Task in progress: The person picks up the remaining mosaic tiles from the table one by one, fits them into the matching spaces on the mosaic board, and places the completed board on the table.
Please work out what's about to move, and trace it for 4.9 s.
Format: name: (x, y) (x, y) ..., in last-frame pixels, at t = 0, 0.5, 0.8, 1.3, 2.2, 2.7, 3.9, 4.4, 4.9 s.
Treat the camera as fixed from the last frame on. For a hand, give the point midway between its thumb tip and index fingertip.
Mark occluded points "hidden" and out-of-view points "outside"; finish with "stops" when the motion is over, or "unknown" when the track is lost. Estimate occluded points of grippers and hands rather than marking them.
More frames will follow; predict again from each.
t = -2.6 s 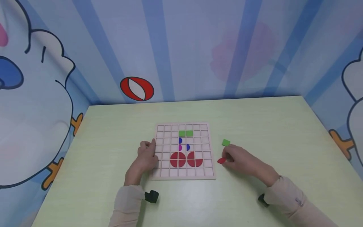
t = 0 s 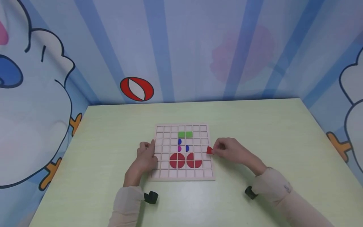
red quarter-circle tile: (210, 151) (205, 152) (202, 154) (198, 155) stops
right hand: (211, 149) (206, 150) (203, 152) (199, 153) (199, 153) (198, 153) (228, 143) stops

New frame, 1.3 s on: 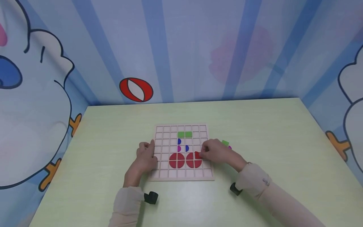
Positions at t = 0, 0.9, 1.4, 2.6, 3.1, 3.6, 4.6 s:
magenta semicircle tile: (230, 148) (230, 148) (230, 148) (230, 149) (229, 149) (228, 146) (223, 144)
right hand: (199, 153) (198, 153) (197, 153) (228, 143) (227, 146) (225, 145) (222, 141)

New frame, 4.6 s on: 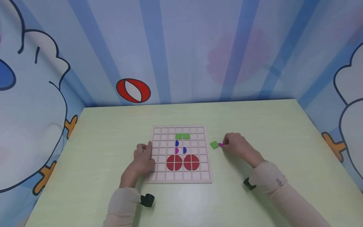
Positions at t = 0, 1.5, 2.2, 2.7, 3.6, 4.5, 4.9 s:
magenta semicircle tile: (221, 145) (220, 146) (219, 142) (209, 138) (193, 140) (186, 143) (185, 143)
right hand: (220, 143) (218, 144) (217, 140) (208, 136) (193, 138) (187, 142) (187, 142)

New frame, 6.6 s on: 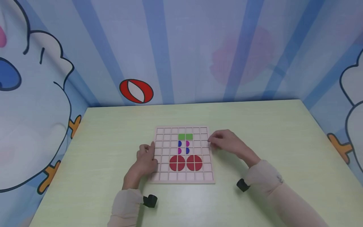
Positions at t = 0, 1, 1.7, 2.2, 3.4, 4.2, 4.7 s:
green square tile: hidden (216, 146) (216, 145) (217, 143) (202, 132) (197, 137) (197, 136)
right hand: (206, 138) (215, 142) (215, 143) (216, 142) (201, 131) (197, 135) (196, 134)

